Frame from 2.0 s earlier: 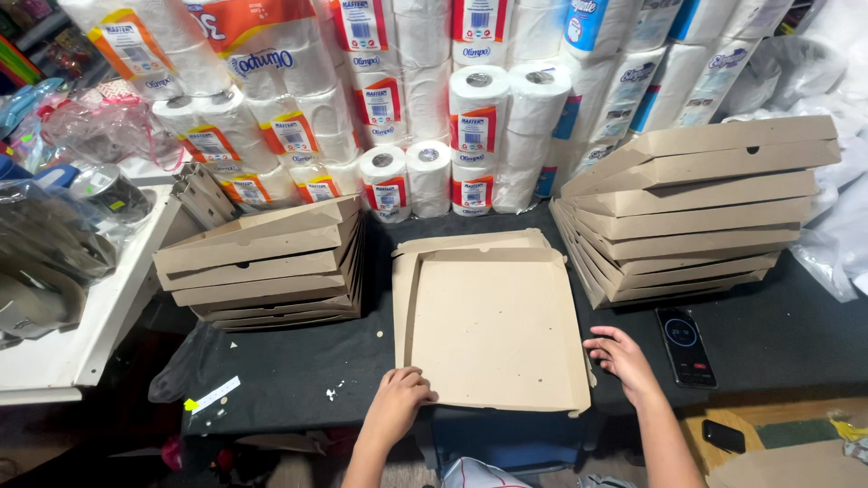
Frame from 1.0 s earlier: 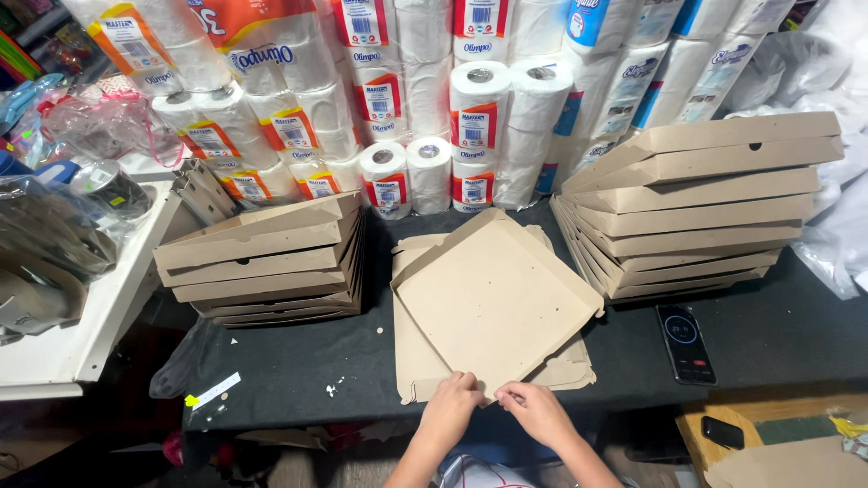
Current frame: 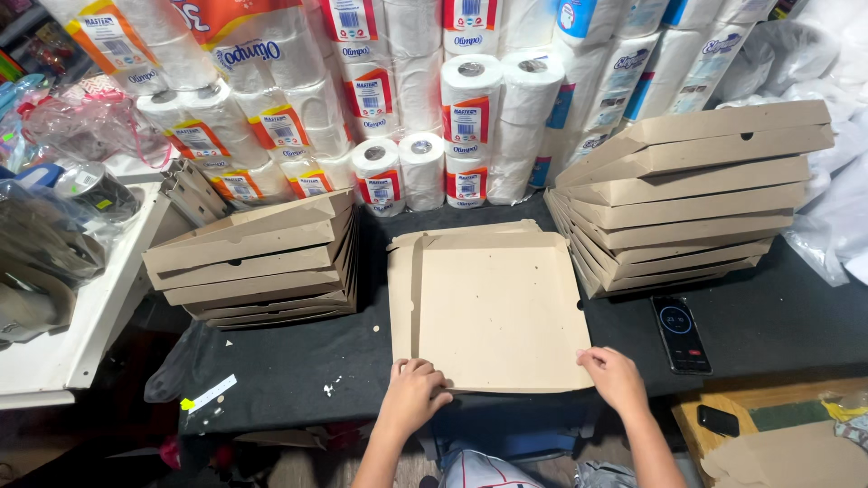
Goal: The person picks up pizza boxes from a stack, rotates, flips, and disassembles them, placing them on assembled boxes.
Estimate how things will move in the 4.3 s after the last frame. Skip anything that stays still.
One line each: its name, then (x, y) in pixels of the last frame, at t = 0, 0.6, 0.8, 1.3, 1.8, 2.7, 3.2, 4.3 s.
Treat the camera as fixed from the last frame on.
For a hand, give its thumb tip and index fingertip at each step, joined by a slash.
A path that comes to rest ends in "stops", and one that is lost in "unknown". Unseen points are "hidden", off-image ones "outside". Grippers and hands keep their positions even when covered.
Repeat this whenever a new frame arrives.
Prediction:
brown cardboard pizza box tray: (499, 314) (485, 311) (490, 308) (490, 307) (495, 309) (509, 341) (517, 350) (478, 299)
left hand: (450, 398)/(445, 389) (468, 411)/(464, 412) (478, 402)/(476, 401) (481, 401)/(473, 396) (432, 381)/(430, 359) (389, 370)/(356, 335) (416, 352)/(405, 327) (397, 334)/(394, 352)
right hand: (581, 355)/(576, 364) (571, 327)/(571, 318) (543, 347)/(541, 337) (505, 404)/(506, 408) (568, 376)/(564, 384) (626, 326)/(630, 315) (583, 346)/(589, 310) (576, 326)/(590, 324)

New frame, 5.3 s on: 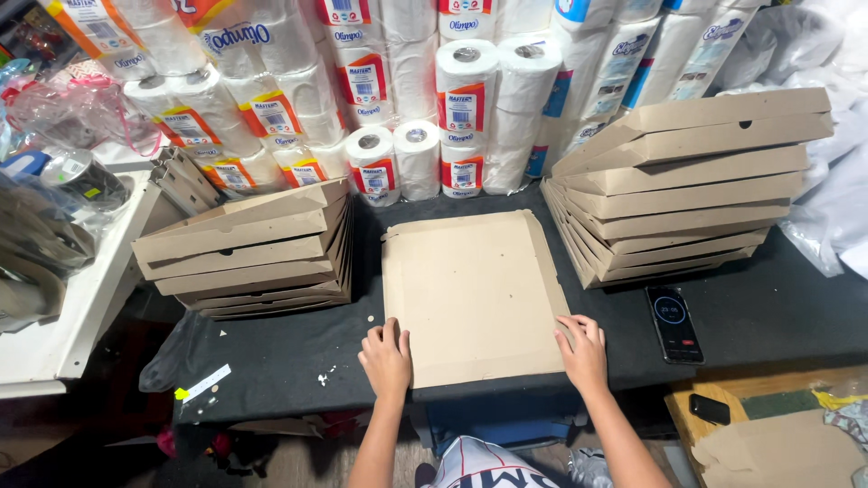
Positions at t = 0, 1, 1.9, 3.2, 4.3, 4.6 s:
brown pizza box tray with notch: (697, 129) (697, 129) (722, 126) (691, 134) (470, 310) (467, 310)
left hand: (405, 333)/(395, 322) (518, 271)/(514, 259) (664, 134)/(655, 103) (558, 199)/(569, 172) (412, 396)/(418, 403) (430, 392)/(433, 382)
right hand: (556, 332)/(556, 318) (593, 318)/(592, 304) (626, 309)/(622, 292) (607, 329)/(606, 310) (567, 324)/(564, 314) (559, 336)/(562, 324)

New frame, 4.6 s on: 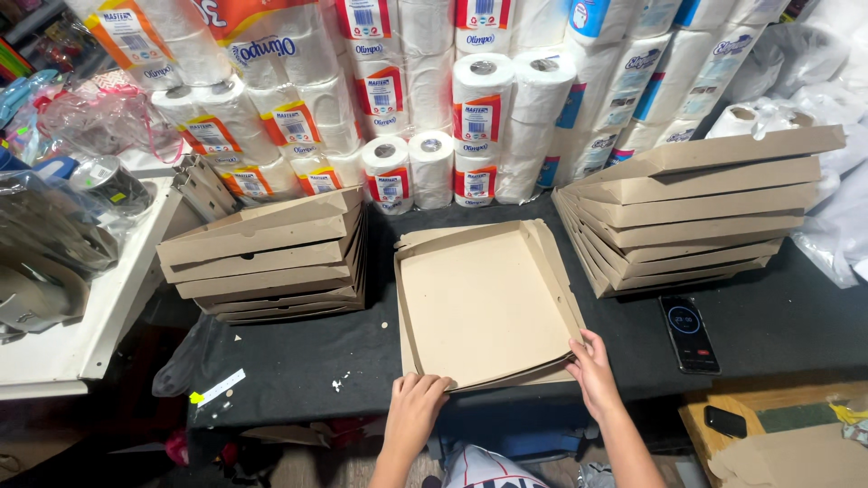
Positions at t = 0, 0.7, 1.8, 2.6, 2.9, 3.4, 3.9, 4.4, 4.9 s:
brown pizza box tray with round hole: (481, 306) (484, 300) (479, 298) (477, 303) (468, 308) (464, 312) (464, 311) (467, 309) (492, 309)
left hand: (446, 396)/(450, 386) (443, 371)/(435, 374) (424, 354)/(424, 361) (411, 361)/(410, 368) (424, 376)/(420, 367) (523, 376)/(521, 383) (529, 374)/(532, 365) (534, 372)/(530, 373) (464, 396)/(453, 378)
right hand: (574, 341)/(577, 331) (584, 346)/(577, 330) (560, 367)/(570, 325) (558, 361)/(560, 324) (544, 381)/(548, 349) (536, 391)/(546, 359) (547, 370)/(544, 351) (552, 367)/(552, 344) (599, 358)/(587, 330)

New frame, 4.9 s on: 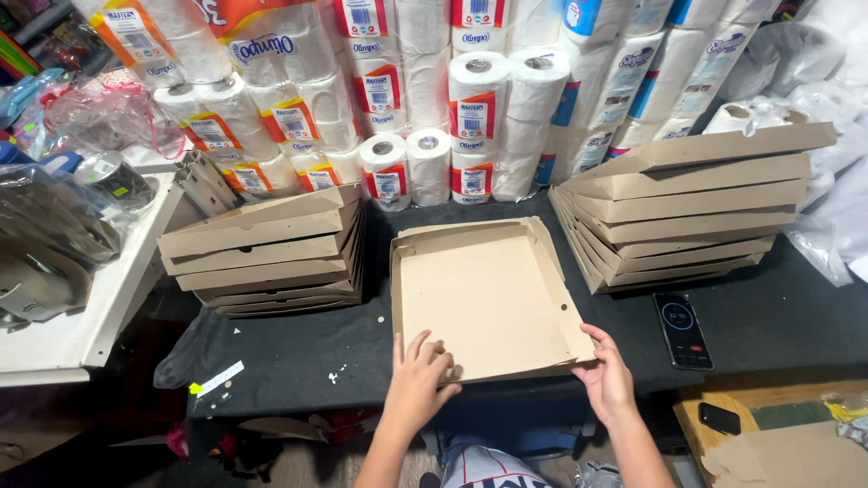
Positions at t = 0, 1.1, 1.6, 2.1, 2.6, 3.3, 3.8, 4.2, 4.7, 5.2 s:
brown pizza box tray with round hole: (488, 305) (506, 309) (519, 327) (518, 331) (488, 304) (507, 295) (510, 302) (510, 302) (509, 305) (503, 308)
left hand: (459, 390)/(448, 372) (473, 401)/(477, 399) (457, 391)/(456, 378) (411, 377)/(427, 364) (412, 360)/(414, 357) (517, 411)/(522, 381) (495, 401)/(505, 398) (503, 402)/(497, 393) (496, 392)/(489, 401) (503, 390)/(493, 395)
right hand: (593, 353)/(583, 326) (548, 357)/(585, 336) (591, 360)/(593, 332) (602, 347)/(596, 322) (606, 330)/(558, 325) (535, 365)/(535, 360) (557, 364)/(549, 348) (563, 370)/(549, 351) (556, 365)/(544, 354) (546, 364)/(538, 352)

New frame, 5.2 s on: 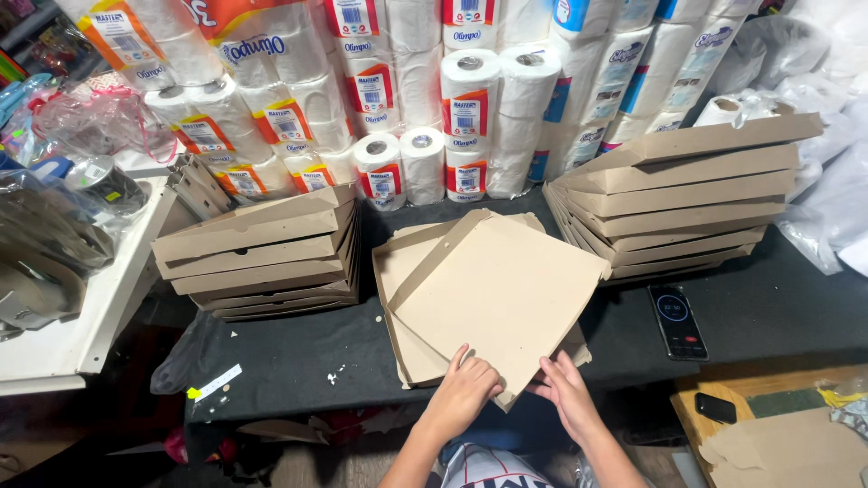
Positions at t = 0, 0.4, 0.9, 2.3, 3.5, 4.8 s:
brown pizza box tray with round hole: (499, 304) (505, 307) (514, 320) (504, 290) (502, 298) (499, 305)
left hand: (501, 385)/(491, 391) (496, 387)/(484, 394) (426, 397)/(430, 381) (488, 390)/(500, 388) (499, 384)/(504, 387) (505, 400)/(505, 398)
right hand: (543, 359)/(534, 347) (561, 361)/(549, 347) (607, 351)/(596, 327) (553, 345)/(586, 318) (562, 355)/(583, 327) (567, 350)/(578, 330)

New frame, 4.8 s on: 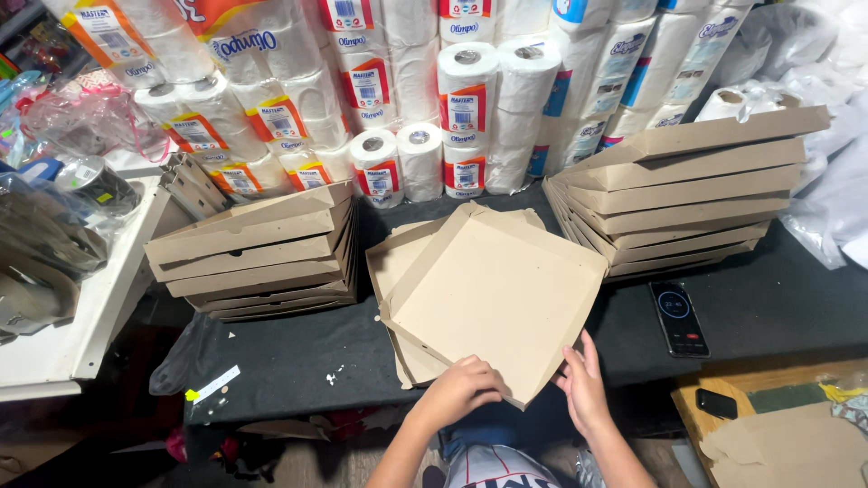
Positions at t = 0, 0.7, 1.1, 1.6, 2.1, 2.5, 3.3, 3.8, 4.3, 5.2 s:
brown pizza box tray with round hole: (498, 302) (496, 303) (501, 309) (491, 311) (499, 284) (510, 280) (534, 272) (518, 287) (522, 252) (495, 291)
brown pizza box tray with notch: (454, 297) (454, 297) (454, 297) (454, 297) (454, 297) (447, 301) (433, 309) (390, 372) (306, 339) (374, 265)
left hand: (504, 399)/(505, 396) (505, 385)/(501, 390) (504, 412)/(497, 391) (416, 354)/(440, 351) (376, 364)/(362, 340) (396, 343)/(399, 326) (383, 391)/(377, 396) (307, 449)/(305, 453) (292, 450)/(277, 432) (353, 399)/(357, 386)
right hand: (567, 347)/(578, 327) (553, 352)/(573, 324) (573, 358)/(572, 329) (578, 344)/(576, 309) (574, 350)/(590, 306) (597, 350)/(597, 314) (624, 335)/(616, 309) (621, 319)/(594, 302) (609, 307)/(583, 290) (529, 339)/(524, 344)

